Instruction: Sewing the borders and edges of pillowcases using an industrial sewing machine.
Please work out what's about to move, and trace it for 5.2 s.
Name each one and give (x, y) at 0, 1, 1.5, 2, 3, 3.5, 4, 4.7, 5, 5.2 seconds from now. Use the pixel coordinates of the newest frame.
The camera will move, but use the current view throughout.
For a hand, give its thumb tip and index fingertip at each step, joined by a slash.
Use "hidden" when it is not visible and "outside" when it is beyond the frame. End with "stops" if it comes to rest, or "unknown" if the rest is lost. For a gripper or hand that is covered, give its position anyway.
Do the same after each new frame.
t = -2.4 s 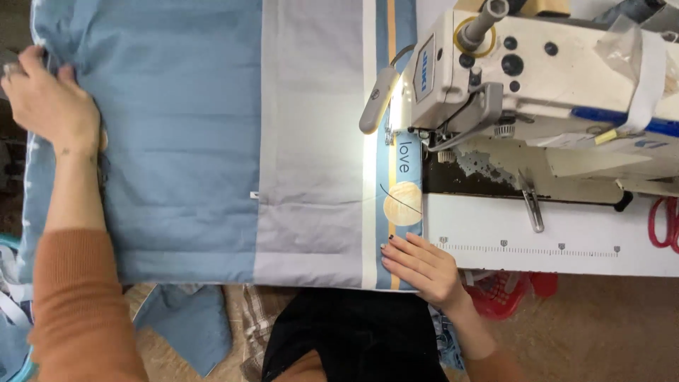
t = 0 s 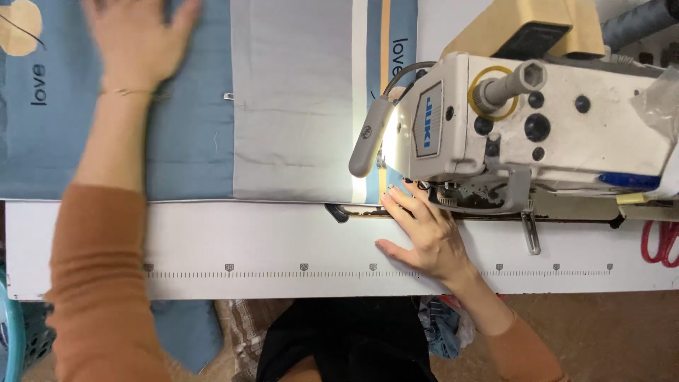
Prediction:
blue and grey striped pillowcase: (207, 90) (207, 70) (195, 84) (125, 277) (211, 256) (234, 241) (238, 227) (207, 238) (213, 279) (191, 345)
right hand: (377, 238)/(385, 199) (380, 239)/(381, 236) (285, 197)/(260, 185) (345, 347)/(337, 328) (384, 328)/(371, 319) (387, 312)/(371, 297) (378, 297)/(367, 280) (364, 300)/(358, 278) (338, 305)/(326, 295) (287, 345)/(282, 335)

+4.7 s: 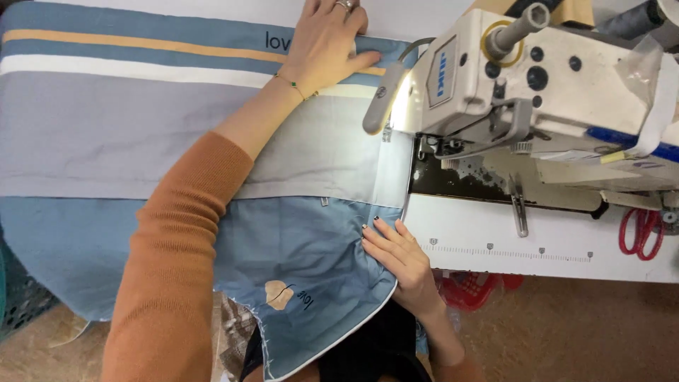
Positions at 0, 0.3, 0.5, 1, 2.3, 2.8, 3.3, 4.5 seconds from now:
blue and grey striped pillowcase: (217, 196) (220, 237) (197, 294) outside (214, 381) stops
blue and grey striped pillowcase: (104, 338) (104, 338) (104, 338) (104, 338) outside outside (167, 197) (222, 134)
left hand: (378, 55)/(355, 34) (299, 138)/(268, 101) (287, 333)/(287, 232) outside outside outside outside (427, 50)/(414, 27)
right hand: (367, 265)/(362, 244) (343, 264)/(332, 256) (291, 300)/(286, 292) (163, 267)/(111, 246) (153, 275)/(96, 285) (169, 338)/(183, 323) (354, 290)/(354, 309) (389, 234)/(370, 217)

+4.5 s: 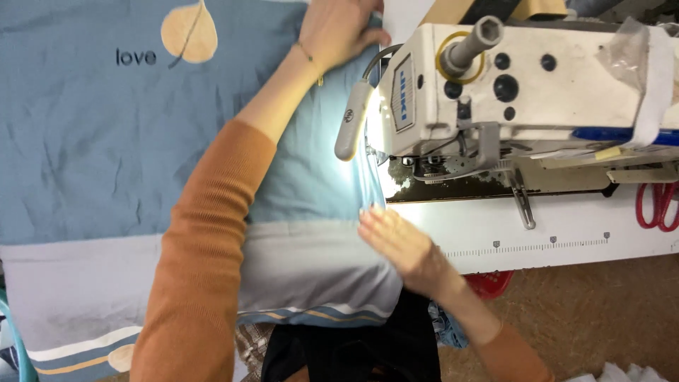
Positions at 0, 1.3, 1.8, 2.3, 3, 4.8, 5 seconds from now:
blue and grey striped pillowcase: (191, 175) (207, 211) (211, 161) (204, 125) (205, 119) (195, 36) (192, 31)
left hand: (395, 43)/(377, 22) (372, 49)/(366, 59) unknown
right hand: (381, 243)/(359, 228) (403, 289)/(383, 275) (400, 223)/(381, 214) (402, 198)/(387, 188) (394, 200)/(380, 186) (370, 221)/(373, 185) (371, 217)/(377, 184)

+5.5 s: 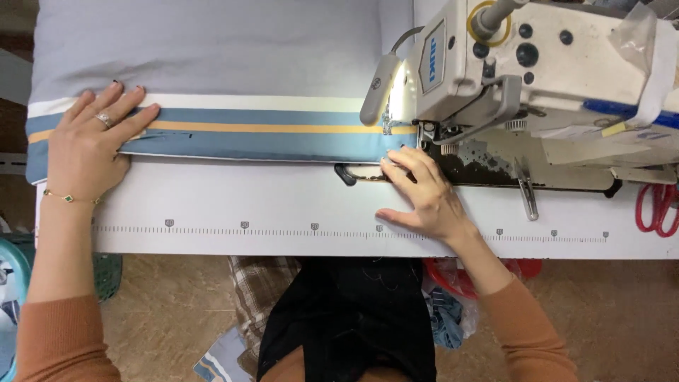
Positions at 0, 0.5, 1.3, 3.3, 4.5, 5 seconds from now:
blue and grey striped pillowcase: (217, 32) (221, 33) (210, 38) (216, 42) (177, 167) (197, 221)
left hand: (107, 138)/(154, 110) (110, 137)/(140, 107) (382, 127)/(366, 125) (221, 148)/(239, 145) outside (292, 200)/(294, 186)
right hand: (378, 214)/(381, 167) (391, 254)/(393, 232) (409, 170)/(416, 168) unknown

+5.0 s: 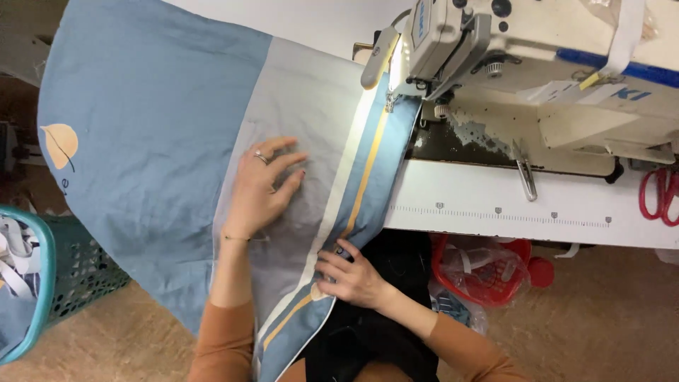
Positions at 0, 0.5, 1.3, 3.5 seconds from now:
blue and grey striped pillowcase: (212, 180) (234, 212) (232, 210) (243, 51)
left hand: (299, 167)/(301, 153) (129, 159)/(85, 133) (105, 116)/(77, 97) outside
right hand: (319, 274)/(323, 282) (379, 308)/(382, 305) (407, 253)/(410, 254) (401, 163)/(389, 140)

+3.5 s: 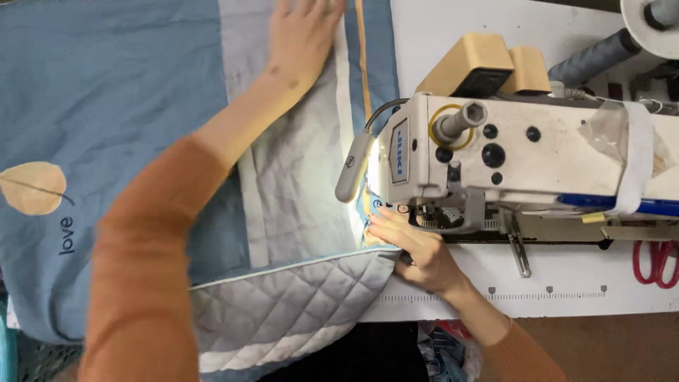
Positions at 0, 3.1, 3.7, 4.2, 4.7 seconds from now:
blue and grey striped pillowcase: (202, 138) (207, 126) (211, 132) (213, 97) (209, 101)
left hand: (320, 30)/outside (393, 65)/(405, 37) (386, 97)/(384, 98) (396, 93)/(367, 57) unknown
right hand: (386, 248)/(372, 229) (379, 284)/(366, 270) (371, 290)/(369, 272) (374, 239)/(371, 215) (374, 235)/(372, 208)

